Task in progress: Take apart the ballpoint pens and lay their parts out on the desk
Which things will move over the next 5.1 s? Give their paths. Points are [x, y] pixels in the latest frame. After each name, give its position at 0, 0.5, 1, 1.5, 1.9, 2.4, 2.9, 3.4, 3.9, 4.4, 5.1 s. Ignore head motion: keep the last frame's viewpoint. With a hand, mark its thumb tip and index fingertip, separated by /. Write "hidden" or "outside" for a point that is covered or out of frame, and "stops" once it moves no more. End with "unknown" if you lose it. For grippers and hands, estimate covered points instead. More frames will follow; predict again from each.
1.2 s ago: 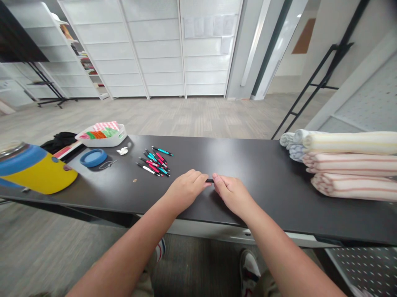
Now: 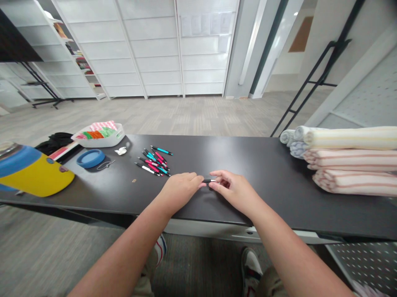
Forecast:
white ballpoint pen barrel: [203, 181] [202, 181] [200, 177] [200, 178] [200, 179] [201, 177] [201, 178] [200, 174] [209, 172] [205, 171] [207, 176]
left hand: [204, 187]/[199, 185] [203, 187]/[199, 183] [202, 183]/[199, 180] [202, 182]/[198, 180] [203, 183]/[201, 180] [201, 182]/[202, 177] [200, 182]/[201, 178] [199, 179]/[199, 173] [194, 176]/[197, 171] [196, 176]/[194, 168] [196, 177]/[193, 188]
right hand: [212, 183]/[210, 181] [212, 183]/[209, 182] [217, 178]/[214, 177] [218, 178]/[214, 178] [213, 180]/[211, 178] [216, 179]/[214, 179] [213, 181]/[212, 176] [219, 174]/[218, 173] [224, 169]/[224, 168] [221, 173]/[222, 171] [220, 176]/[221, 174]

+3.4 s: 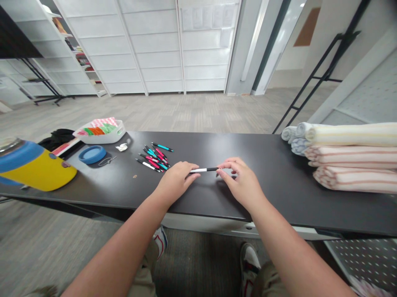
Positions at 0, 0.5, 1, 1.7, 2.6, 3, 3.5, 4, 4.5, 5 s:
white ballpoint pen barrel: [200, 170] [209, 168] [205, 167] [206, 171] [203, 171] [198, 169] [208, 179] [205, 176] stops
left hand: [199, 175]/[199, 169] [194, 171]/[197, 167] [196, 172]/[194, 164] [195, 173]/[193, 184] [192, 168]/[187, 179] [194, 164]/[202, 167] [207, 182]/[204, 176] [205, 181]/[203, 173] [202, 182]/[203, 177] [200, 181]/[204, 175]
right hand: [219, 170]/[218, 170] [224, 165]/[224, 165] [221, 169]/[222, 167] [220, 171]/[221, 170] [218, 174]/[215, 173] [210, 182]/[207, 180] [214, 176]/[218, 187] [212, 177]/[209, 178] [213, 176]/[212, 183] [213, 178]/[209, 174]

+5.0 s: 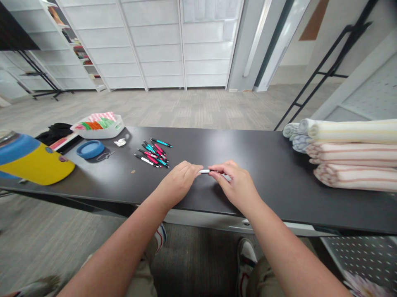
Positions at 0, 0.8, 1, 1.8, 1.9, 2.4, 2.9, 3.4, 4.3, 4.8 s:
white ballpoint pen barrel: [204, 172] [203, 168] [202, 164] [203, 163] [203, 163] [204, 164] [204, 161] [203, 161] [206, 171] [206, 169]
left hand: [199, 177]/[203, 171] [197, 174]/[200, 169] [195, 170]/[193, 163] [192, 168]/[189, 162] [193, 169]/[189, 163] [194, 170]/[191, 166] [193, 168]/[190, 163] [192, 167]/[188, 163] [199, 176]/[199, 170] [196, 172]/[196, 167]
right hand: [211, 174]/[208, 170] [215, 170]/[212, 172] [219, 166]/[217, 166] [223, 161]/[222, 159] [223, 161]/[222, 160] [223, 162]/[220, 159] [224, 162]/[221, 156] [222, 165]/[220, 155] [214, 170]/[212, 169] [213, 171]/[215, 164]

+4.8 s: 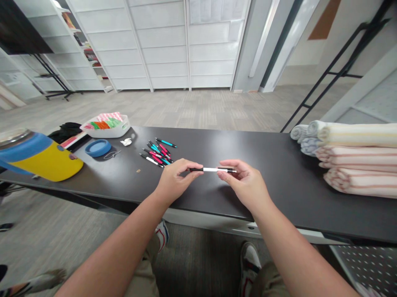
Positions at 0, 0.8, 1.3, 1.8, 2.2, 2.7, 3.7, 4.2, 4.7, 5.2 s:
white ballpoint pen barrel: [211, 170] [207, 171] [206, 170] [207, 170] [209, 170] [210, 173] [207, 161] [211, 175] [206, 174] [206, 174]
left hand: [201, 173]/[201, 168] [205, 174]/[204, 173] [202, 174]/[203, 171] [205, 174]/[201, 173] [205, 175]/[203, 172] [208, 176]/[202, 179] [211, 164]/[215, 162] [212, 181]/[209, 174] [208, 179]/[203, 176] [206, 180]/[203, 175]
right hand: [218, 172]/[219, 165] [218, 174]/[217, 170] [218, 173]/[216, 170] [218, 173]/[218, 166] [219, 171]/[217, 169] [220, 171]/[218, 171] [224, 170]/[220, 173] [222, 169]/[232, 186] [219, 178]/[219, 175] [217, 179]/[214, 172]

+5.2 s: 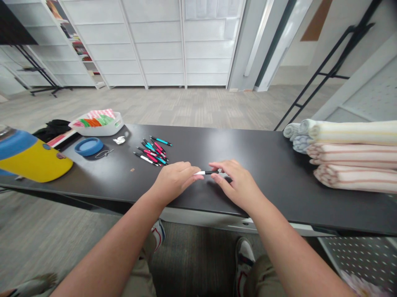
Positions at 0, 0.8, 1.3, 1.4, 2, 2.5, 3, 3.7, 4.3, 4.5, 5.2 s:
white ballpoint pen barrel: [202, 172] [201, 174] [201, 173] [200, 174] [202, 174] [198, 173] [194, 169] [180, 163] [187, 169] [187, 169] [190, 170]
thin white ink refill: hidden hidden hidden hidden hidden [205, 172] [205, 168] [194, 152] [201, 158] [201, 158] [204, 161]
left hand: [201, 178]/[198, 173] [201, 179]/[198, 174] [201, 179]/[198, 175] [201, 179]/[199, 175] [201, 178]/[199, 178] [196, 176]/[203, 171] [194, 171]/[195, 172] [187, 161]/[187, 164] [201, 171]/[199, 171] stops
right hand: [212, 177]/[210, 170] [212, 177]/[209, 174] [211, 178]/[209, 171] [211, 179]/[208, 170] [211, 179]/[209, 175] [214, 176]/[211, 173] [218, 170]/[218, 167] [216, 172]/[214, 168] [213, 174]/[209, 171] [213, 174]/[209, 171] [214, 174]/[212, 173]

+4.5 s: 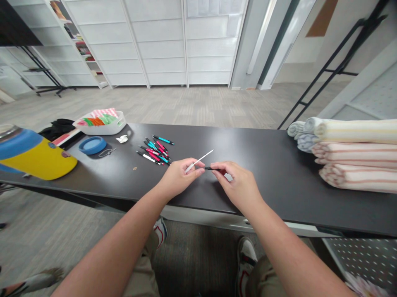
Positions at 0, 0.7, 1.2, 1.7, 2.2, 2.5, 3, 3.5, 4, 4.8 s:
white ballpoint pen barrel: [189, 167] [192, 169] [194, 168] [191, 167] [191, 169] [191, 168] [192, 169] [192, 168] [190, 169] [198, 174]
thin white ink refill: [203, 157] [207, 159] [207, 162] [204, 159] [206, 160] [205, 159] [206, 160] [207, 160] [206, 159] [215, 167]
left hand: [203, 171]/[202, 169] [200, 172]/[200, 171] [201, 171]/[198, 174] [202, 172]/[200, 168] [203, 173]/[201, 169] [202, 174]/[201, 169] [202, 173]/[199, 171] [202, 173]/[200, 173] [202, 169]/[200, 174] [206, 175]/[205, 180]
right hand: [215, 172]/[211, 169] [216, 173]/[214, 172] [209, 179]/[210, 179] [212, 175]/[209, 173] [215, 173]/[208, 168] [214, 173]/[209, 169] [208, 178]/[205, 179] [217, 171]/[220, 165] [213, 170]/[215, 164] [219, 166]/[213, 167]

